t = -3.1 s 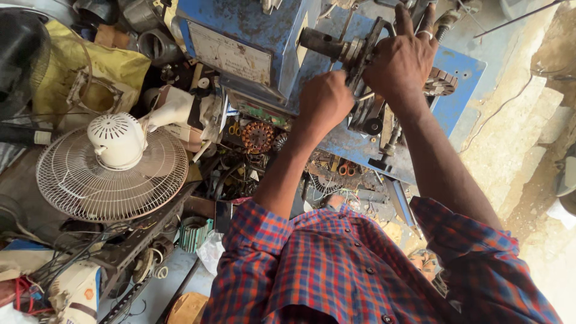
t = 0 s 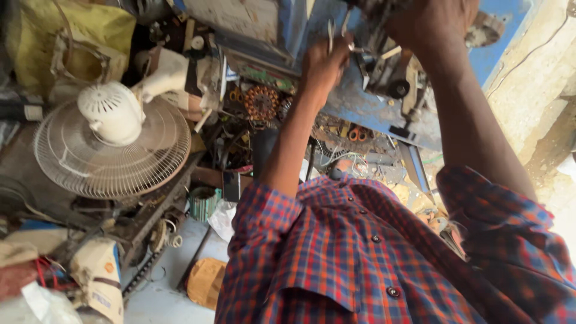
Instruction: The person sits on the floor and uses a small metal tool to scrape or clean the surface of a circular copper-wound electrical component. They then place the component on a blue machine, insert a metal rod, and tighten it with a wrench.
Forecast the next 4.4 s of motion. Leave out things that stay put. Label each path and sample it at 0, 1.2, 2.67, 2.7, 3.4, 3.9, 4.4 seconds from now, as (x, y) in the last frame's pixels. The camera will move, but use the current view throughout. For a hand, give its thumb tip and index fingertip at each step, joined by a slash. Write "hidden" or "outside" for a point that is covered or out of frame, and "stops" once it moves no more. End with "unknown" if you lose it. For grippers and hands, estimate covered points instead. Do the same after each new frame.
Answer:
small metal wrench: (330, 36) (334, 113) outside outside outside outside outside
winding machine rotor with bent metal arms: (367, 16) (367, 16) outside outside (384, 28) (380, 28) (375, 32)
left hand: (350, 42)/(348, 60) (330, 125)/(337, 124) outside outside outside outside outside

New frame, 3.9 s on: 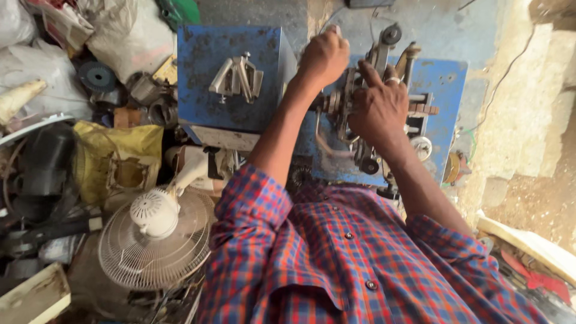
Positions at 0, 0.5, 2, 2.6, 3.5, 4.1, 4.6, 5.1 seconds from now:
small metal wrench: (337, 31) (351, 34) (342, 16) (328, 97) (327, 114) stops
winding machine rotor with bent metal arms: (336, 103) (336, 102) (340, 96) (350, 92) stops
left hand: (342, 51)/(337, 49) (352, 53)/(347, 55) (356, 28)/(346, 30) (339, 101)/(339, 107) (348, 112)/(345, 120) (349, 113)/(349, 117) (349, 115)/(347, 118) (349, 113)/(344, 121)
right hand: (360, 112)/(355, 100) (360, 114)/(356, 100) (367, 106)/(361, 95) (372, 104)/(367, 89) (366, 105)/(363, 80) (372, 106)/(372, 81) stops

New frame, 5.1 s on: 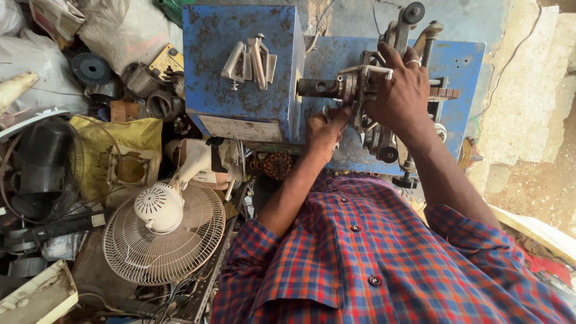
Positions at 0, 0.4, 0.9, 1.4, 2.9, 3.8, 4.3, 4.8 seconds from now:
small metal wrench: (328, 116) (329, 116) (328, 115) (326, 115) (358, 94) (353, 146) stops
left hand: (351, 110)/(346, 119) (351, 114)/(350, 115) (351, 111)/(349, 117) (350, 113)/(348, 113) (367, 95)/(360, 99) (363, 134)/(360, 125) stops
right hand: (372, 102)/(372, 78) (372, 102)/(372, 79) (375, 101)/(371, 81) (371, 98)/(369, 78) (369, 92)/(369, 81) (372, 90)/(368, 79) (376, 87)/(370, 76) (376, 94)/(371, 81)

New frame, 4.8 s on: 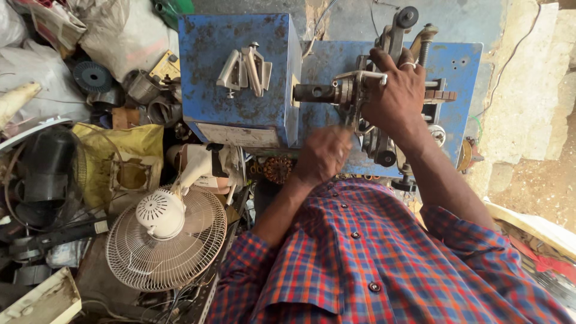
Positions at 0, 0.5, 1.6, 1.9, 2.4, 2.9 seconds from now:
small metal wrench: (340, 149) (336, 145) (337, 130) (353, 127) (361, 104) (358, 135)
left hand: (354, 136)/(352, 130) (351, 133)/(348, 125) (354, 121)/(352, 115) (360, 126)/(357, 117) (365, 103)/(361, 102) (356, 139)/(356, 130)

